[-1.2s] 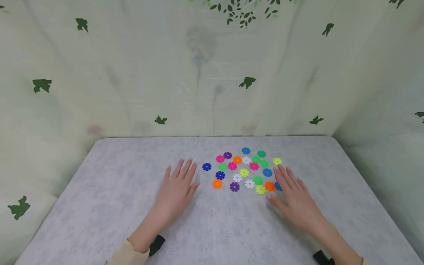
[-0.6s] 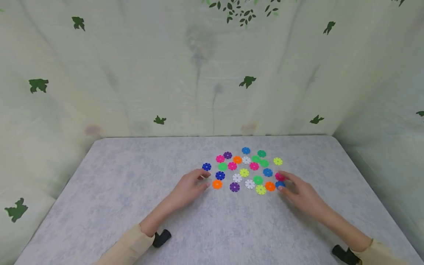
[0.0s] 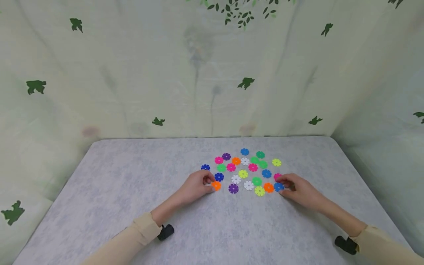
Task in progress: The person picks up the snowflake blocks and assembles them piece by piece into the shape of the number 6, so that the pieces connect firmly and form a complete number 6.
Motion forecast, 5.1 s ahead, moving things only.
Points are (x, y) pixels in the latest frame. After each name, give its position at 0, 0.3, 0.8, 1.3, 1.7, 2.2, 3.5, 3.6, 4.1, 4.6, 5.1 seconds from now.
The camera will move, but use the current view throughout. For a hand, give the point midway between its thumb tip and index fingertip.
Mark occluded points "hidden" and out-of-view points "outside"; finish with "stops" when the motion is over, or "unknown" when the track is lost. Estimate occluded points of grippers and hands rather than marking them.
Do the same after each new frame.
orange snowflake block: (216, 186) (216, 186) (216, 188) (212, 187) (213, 184) (216, 184) (227, 196) (228, 198) (228, 202) stops
blue snowflake block: (279, 187) (279, 187) (280, 187) (276, 186) (269, 183) (259, 181) (238, 194) (237, 194) (234, 200) (234, 199) (230, 193)
left hand: (208, 185) (209, 185) (208, 186) (206, 185) (207, 183) (209, 182) (221, 192) (222, 193) (222, 197) (224, 202) (222, 197)
right hand: (271, 186) (271, 187) (272, 188) (269, 187) (262, 185) (252, 181) (234, 194) (233, 195) (231, 201) (229, 197) (240, 189)

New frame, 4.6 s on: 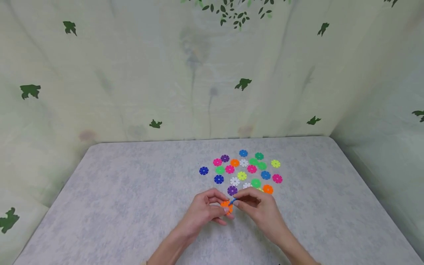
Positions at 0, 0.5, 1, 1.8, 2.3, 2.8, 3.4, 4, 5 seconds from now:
orange snowflake block: (227, 208) (225, 206) (225, 205) (223, 204) (221, 203) (221, 202) (225, 207) (225, 212) (224, 220)
blue snowflake block: (232, 202) (228, 196) (227, 195) (226, 195) (224, 194) (225, 194) (231, 199) (231, 207) (229, 211)
orange snowflake block: (268, 189) (268, 189) (268, 189) (268, 189) (266, 187) (250, 190) (241, 195) (239, 202) (234, 202)
left hand: (223, 205) (220, 199) (219, 199) (218, 197) (216, 197) (216, 196) (221, 202) (223, 208) (227, 205)
right hand: (228, 200) (239, 192) (254, 188) (261, 190) (258, 187) (244, 189) (234, 192) (232, 199) (227, 199)

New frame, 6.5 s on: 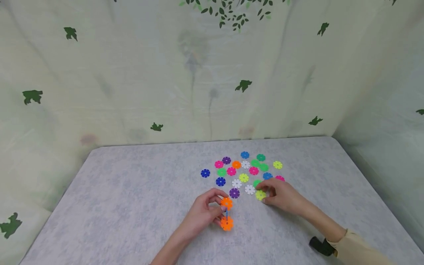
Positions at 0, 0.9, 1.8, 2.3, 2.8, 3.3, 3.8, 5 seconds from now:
orange snowflake block: (227, 224) (227, 225) (228, 227) (225, 230) (224, 233) (229, 234) (224, 229) (227, 228)
blue snowflake block: (227, 213) (227, 215) (228, 216) (226, 219) (225, 221) (229, 223) (224, 218) (225, 217)
orange snowflake block: (227, 204) (227, 205) (229, 207) (229, 210) (229, 212) (230, 213) (224, 208) (224, 206)
yellow snowflake block: (260, 195) (258, 197) (238, 200) (235, 204) (234, 206) (234, 204) (229, 199) (228, 198)
right hand: (253, 195) (250, 196) (232, 198) (229, 202) (228, 204) (229, 200) (244, 190) (252, 190)

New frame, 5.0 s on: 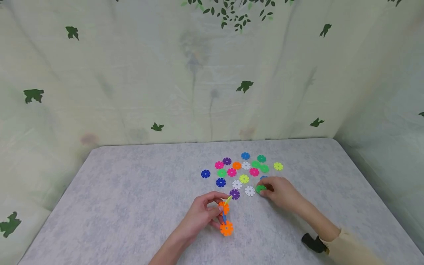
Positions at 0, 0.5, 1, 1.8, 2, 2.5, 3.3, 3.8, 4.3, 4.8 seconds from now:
orange snowflake block: (227, 229) (227, 228) (226, 228) (225, 234) (223, 235) (235, 246) (238, 240) (242, 236) (236, 237) (232, 234)
blue snowflake block: (225, 218) (225, 217) (225, 219) (225, 224) (224, 224) (231, 236) (232, 232) (235, 230) (230, 229) (227, 227)
orange snowflake block: (224, 208) (225, 207) (225, 208) (228, 215) (227, 215) (228, 226) (225, 224) (226, 222) (222, 220) (220, 218)
yellow snowflake block: (228, 199) (229, 200) (231, 201) (233, 210) (232, 209) (232, 216) (226, 213) (225, 212) (222, 210) (219, 208)
green snowflake block: (260, 189) (257, 191) (247, 195) (240, 202) (240, 203) (235, 205) (226, 204) (225, 202) (222, 201) (221, 198)
left hand: (219, 202) (221, 202) (221, 203) (224, 211) (224, 209) (230, 205) (219, 203) (219, 201) (217, 198) (214, 195)
right hand: (253, 191) (251, 192) (239, 194) (233, 201) (232, 200) (228, 205) (237, 199) (245, 191) (244, 195) (241, 191)

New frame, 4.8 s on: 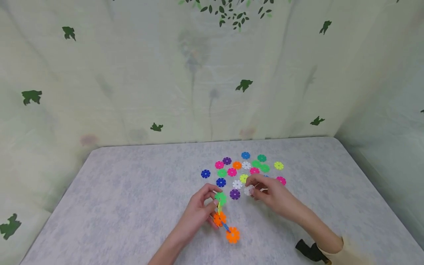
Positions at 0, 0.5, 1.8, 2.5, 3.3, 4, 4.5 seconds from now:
orange snowflake block: (233, 235) (232, 243) (234, 251) (237, 240) (236, 240) (235, 244) (232, 250)
blue snowflake block: (227, 227) (226, 233) (228, 240) (229, 232) (229, 232) (228, 235) (226, 240)
orange snowflake block: (220, 219) (221, 223) (222, 230) (222, 224) (221, 225) (221, 227) (220, 231)
yellow snowflake block: (219, 208) (222, 212) (225, 219) (221, 214) (220, 215) (220, 217) (222, 220)
green snowflake block: (221, 199) (224, 203) (228, 209) (222, 204) (222, 205) (222, 207) (224, 211)
white snowflake block: (249, 191) (242, 196) (233, 202) (227, 196) (226, 198) (227, 199) (230, 204)
left hand: (214, 195) (218, 199) (224, 204) (219, 199) (218, 200) (218, 202) (221, 206)
right hand: (241, 191) (236, 196) (228, 203) (232, 195) stops

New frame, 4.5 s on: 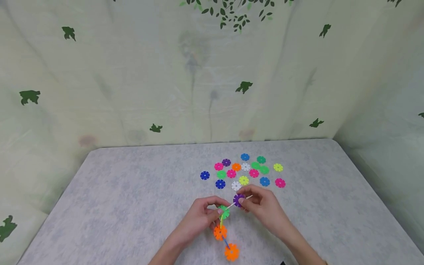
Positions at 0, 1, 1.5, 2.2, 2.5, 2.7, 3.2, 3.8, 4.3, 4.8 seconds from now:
orange snowflake block: (232, 252) (236, 254) (246, 249) (250, 249) (252, 249) (253, 247) (256, 245) (254, 241) (255, 252) (253, 260)
blue snowflake block: (226, 242) (229, 246) (238, 247) (241, 247) (243, 246) (244, 245) (247, 243) (246, 241) (245, 250) (243, 259)
orange snowflake block: (220, 233) (222, 237) (230, 243) (232, 244) (233, 243) (235, 243) (237, 243) (236, 240) (235, 248) (233, 256)
yellow snowflake block: (221, 222) (222, 227) (226, 234) (226, 234) (227, 235) (229, 235) (231, 234) (230, 232) (229, 239) (227, 245)
green snowflake block: (224, 213) (224, 217) (222, 224) (221, 225) (222, 225) (223, 225) (224, 225) (223, 224) (222, 230) (221, 235)
white snowflake block: (230, 206) (229, 210) (226, 214) (222, 215) (222, 215) (223, 215) (224, 214) (222, 213) (222, 218) (222, 222)
purple snowflake block: (239, 200) (235, 204) (228, 206) (224, 206) (224, 206) (225, 206) (225, 206) (222, 204) (223, 209) (224, 213)
yellow snowflake block: (244, 180) (244, 180) (244, 180) (244, 180) (244, 180) (246, 182) (249, 184) (245, 197) (235, 204) (231, 208)
right hand: (232, 197) (229, 200) (227, 204) (240, 178) (237, 179) (239, 182) (242, 183) (238, 195) (230, 201) (227, 206)

